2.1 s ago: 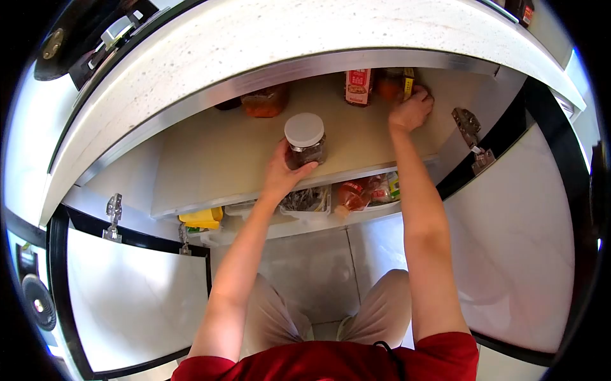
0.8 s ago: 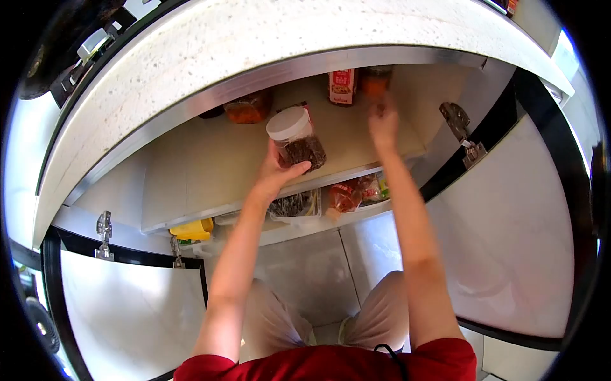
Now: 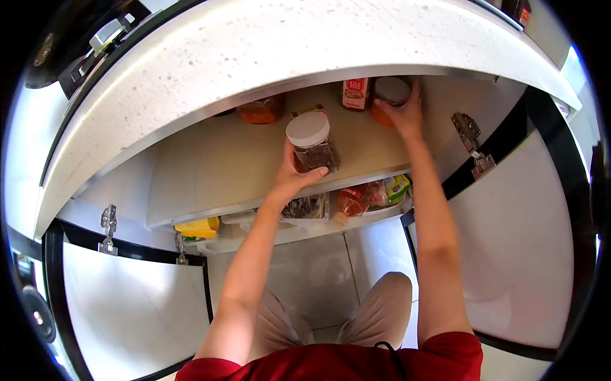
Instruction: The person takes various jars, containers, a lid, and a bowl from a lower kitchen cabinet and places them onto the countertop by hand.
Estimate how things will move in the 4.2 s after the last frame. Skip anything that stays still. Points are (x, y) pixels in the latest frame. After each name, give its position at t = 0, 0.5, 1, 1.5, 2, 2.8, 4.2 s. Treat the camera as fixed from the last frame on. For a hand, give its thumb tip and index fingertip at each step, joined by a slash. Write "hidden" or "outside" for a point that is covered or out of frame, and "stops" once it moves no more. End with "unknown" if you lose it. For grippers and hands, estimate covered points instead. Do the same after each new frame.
clear jar of dark spice with white lid: (312, 143) (315, 146) (314, 161) (329, 309) hidden hidden hidden
small red box with yellow label: (307, 110) (317, 112) (325, 148) (343, 233) hidden hidden hidden
jar of orange powder with patterned lid: (390, 100) (366, 138) (365, 146) (451, 295) hidden hidden hidden
left hand: (326, 171)/(299, 130) (325, 175)/(302, 131) (310, 173)/(304, 144) (317, 378)/(319, 271) unknown
right hand: (380, 101)/(417, 80) (360, 154)/(382, 121) (357, 157)/(374, 122) (412, 364)/(436, 261) unknown

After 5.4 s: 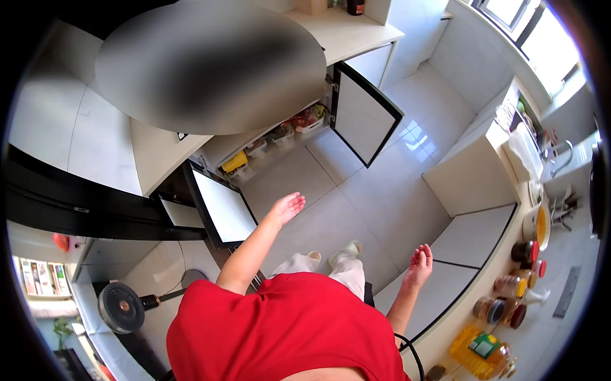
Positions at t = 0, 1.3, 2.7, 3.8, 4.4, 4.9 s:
tall jar with orange lid and red label: hidden hidden (311, 104) (475, 189) (519, 261) (517, 266)
left hand: (296, 194)/(299, 193) (272, 95)/(273, 95) (311, 110)/(303, 105) (464, 189)/(473, 174) (517, 259)/(526, 255) (509, 263)/(521, 252)
right hand: (423, 252)/(426, 246) (312, 87)/(310, 85) (317, 112)/(319, 105) (469, 198)/(485, 198) (516, 263)/(522, 272) (509, 265)/(514, 273)

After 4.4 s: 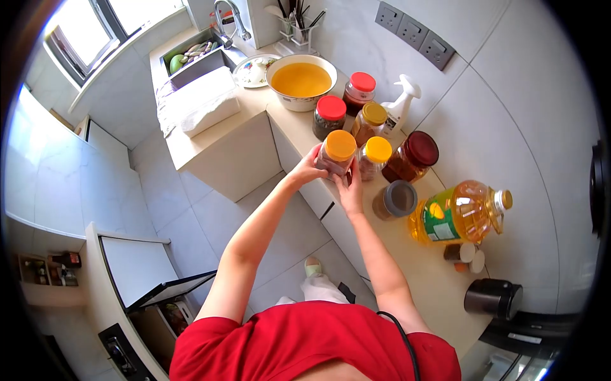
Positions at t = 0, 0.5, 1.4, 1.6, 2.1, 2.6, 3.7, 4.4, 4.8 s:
large glass jar with dark red lid: hidden hidden hidden hidden hidden (165, 363) hidden (172, 361) (156, 337)
left hand: (329, 173)/(329, 143) (336, 167)/(324, 140) outside outside outside/(180, 380) (174, 378)/(171, 376) (178, 376)/(176, 372) (170, 368)/(171, 360) (144, 341)/(144, 328)
right hand: (334, 174)/(353, 156) (336, 180)/(351, 165) (193, 342)/(192, 337) (177, 351)/(177, 349) (160, 349)/(161, 350) (161, 352)/(157, 351) (183, 360)/(175, 357) (186, 360)/(162, 347) (175, 346)/(153, 318)

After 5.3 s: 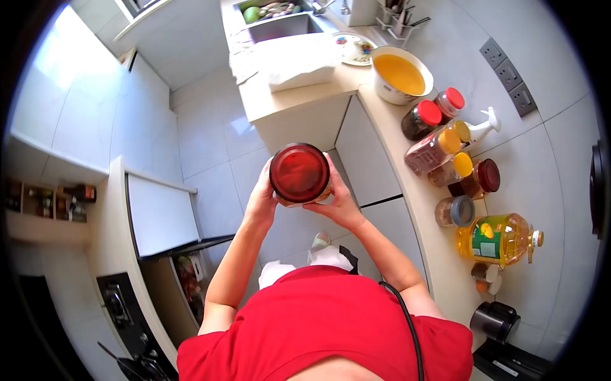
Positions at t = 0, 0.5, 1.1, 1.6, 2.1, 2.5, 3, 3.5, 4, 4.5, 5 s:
large glass jar with dark red lid: (301, 174) (360, 95) (361, 77) (357, 79) (359, 72) (358, 72) (360, 67) (360, 67) stops
left hand: (270, 166)/(281, 158) (344, 77)/(350, 82) (347, 62)/(354, 68) (342, 67)/(348, 75) (342, 62)/(348, 66) (341, 64)/(348, 72) (343, 62)/(350, 67) (341, 60)/(348, 68) (360, 74)/(356, 76) (325, 9)/(325, 13) (329, 41)/(328, 43)
right hand: (308, 205)/(328, 155) (354, 116)/(380, 94) (353, 92)/(379, 80) (352, 92)/(375, 77) (352, 86)/(376, 71) (352, 82)/(373, 71) (353, 80)/(379, 68) (358, 85)/(372, 78) (367, 78)/(370, 74) (379, 16)/(375, 18) (382, 54)/(381, 54)

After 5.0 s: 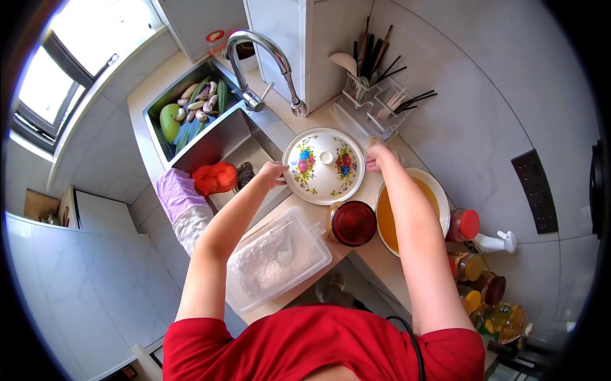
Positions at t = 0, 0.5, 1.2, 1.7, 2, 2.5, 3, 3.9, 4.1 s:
large glass jar with dark red lid: (350, 224) (350, 224) (350, 224) (350, 224) (350, 224) (350, 224) (350, 224) (348, 209) (347, 179)
white floral enamel lid: (324, 166) (323, 166) (305, 160) (426, 206) (426, 214) (419, 212) (414, 212) (405, 214) (405, 214)
left hand: (289, 167)/(288, 165) (286, 170)/(288, 166) (251, 154)/(252, 152) (398, 169)/(397, 163) (405, 178)/(404, 175) (397, 174)/(397, 170) (390, 175)/(390, 168) (346, 179)/(341, 195) (338, 150)/(338, 165)
right hand: (366, 157)/(364, 155) (363, 152)/(366, 148) (351, 148)/(351, 145) (462, 225)/(463, 224) (453, 239)/(455, 239) (447, 239)/(449, 238) (445, 238)/(448, 238) (358, 240)/(360, 227) (352, 215)/(357, 201)

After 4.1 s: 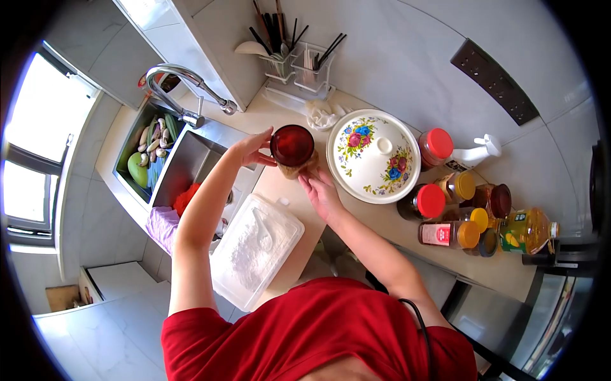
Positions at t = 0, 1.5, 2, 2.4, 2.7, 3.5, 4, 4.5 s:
large glass jar with dark red lid: (293, 150) (296, 135) (296, 135) (296, 135) hidden hidden hidden hidden
left hand: (272, 127)/(281, 140) outside outside outside outside outside outside outside
right hand: (310, 180)/(312, 165) (262, 366)/(248, 365) outside outside outside outside outside outside

